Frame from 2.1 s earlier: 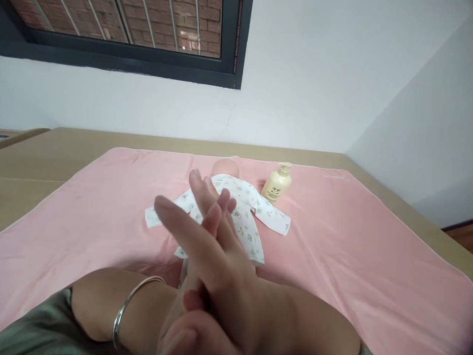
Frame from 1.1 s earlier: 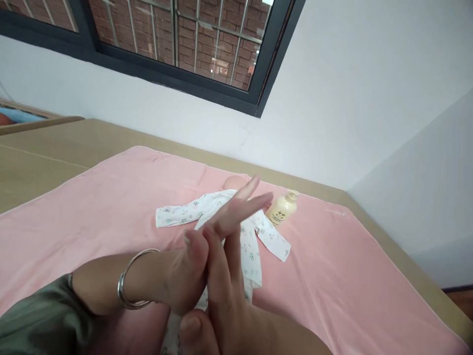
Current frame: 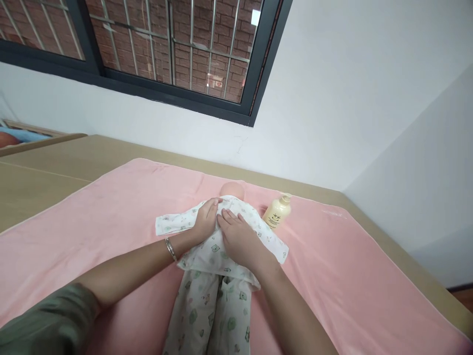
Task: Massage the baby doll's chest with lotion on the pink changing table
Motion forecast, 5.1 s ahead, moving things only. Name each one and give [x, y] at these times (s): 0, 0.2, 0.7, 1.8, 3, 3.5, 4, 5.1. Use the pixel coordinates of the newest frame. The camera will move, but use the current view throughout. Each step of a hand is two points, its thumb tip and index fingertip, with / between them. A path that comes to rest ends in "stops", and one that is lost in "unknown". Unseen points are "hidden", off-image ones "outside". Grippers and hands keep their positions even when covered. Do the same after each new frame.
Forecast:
left hand: [215, 199]/[223, 202] [215, 200]/[222, 200] [213, 200]/[223, 201] [218, 206]/[222, 201] [224, 209]/[226, 206] [227, 209]/[225, 208] [226, 214]/[228, 205] [226, 209]/[226, 206]
right hand: [226, 232]/[216, 214] [222, 223]/[220, 208] [219, 221]/[216, 206] [217, 221]/[227, 203] [226, 223]/[227, 210] [230, 218]/[234, 208] [234, 211]/[235, 203] [233, 214]/[231, 208]

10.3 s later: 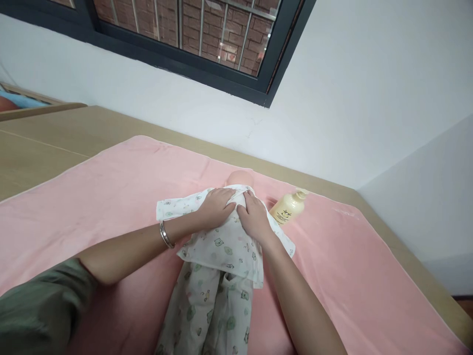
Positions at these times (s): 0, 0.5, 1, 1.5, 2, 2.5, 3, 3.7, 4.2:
left hand: [233, 202]/[238, 193] [233, 200]/[234, 188] [232, 201]/[233, 191] [232, 198]/[230, 193] [232, 205]/[231, 206] [233, 203]/[233, 193] [231, 204]/[234, 199] [233, 208]/[235, 200] [234, 209]/[233, 204]
right hand: [241, 204]/[240, 192] [241, 204]/[240, 195] [241, 201]/[242, 192] [240, 206]/[239, 199] [242, 201]/[245, 194] [241, 204]/[243, 196] [241, 205]/[240, 192] [240, 202]/[246, 194] [242, 201]/[242, 203]

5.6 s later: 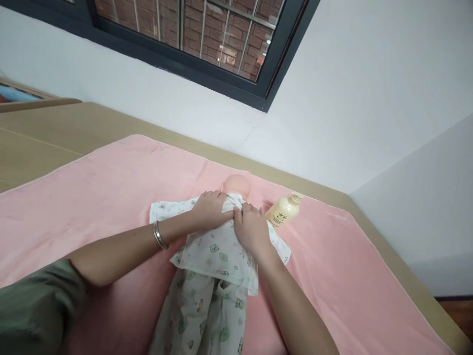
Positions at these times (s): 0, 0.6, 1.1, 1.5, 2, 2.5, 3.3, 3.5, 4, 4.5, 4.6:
left hand: [232, 209]/[225, 202] [231, 208]/[226, 195] [230, 210]/[231, 202] [231, 208]/[230, 196] [230, 206]/[229, 193] [231, 214]/[231, 199] unknown
right hand: [237, 207]/[237, 209] [237, 205]/[240, 198] [237, 205]/[240, 197] [236, 205]/[239, 199] [235, 211]/[235, 204] [239, 204]/[243, 197] [237, 209]/[238, 202] [233, 215]/[231, 204] [239, 209]/[241, 205] [238, 208]/[237, 196] [239, 207]/[238, 194]

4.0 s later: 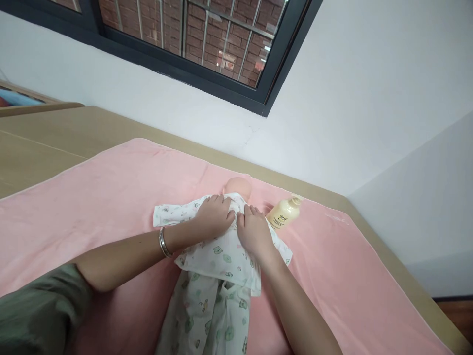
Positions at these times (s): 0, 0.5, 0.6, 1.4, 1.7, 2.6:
left hand: [229, 211]/[228, 210] [229, 207]/[232, 201] [229, 207]/[232, 201] [230, 208]/[234, 201] [237, 198]/[240, 195] [283, 182]/[296, 193]
right hand: [241, 212]/[243, 208] [240, 211]/[239, 199] [241, 210]/[240, 197] [250, 205]/[248, 193] [300, 198]/[298, 184] [297, 198]/[288, 194]

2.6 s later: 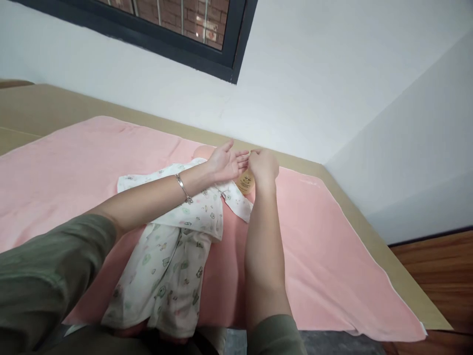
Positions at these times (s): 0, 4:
left hand: [237, 137]/[254, 150] [172, 166]/[207, 173]
right hand: [255, 154]/[250, 154] [107, 207]/[144, 157]

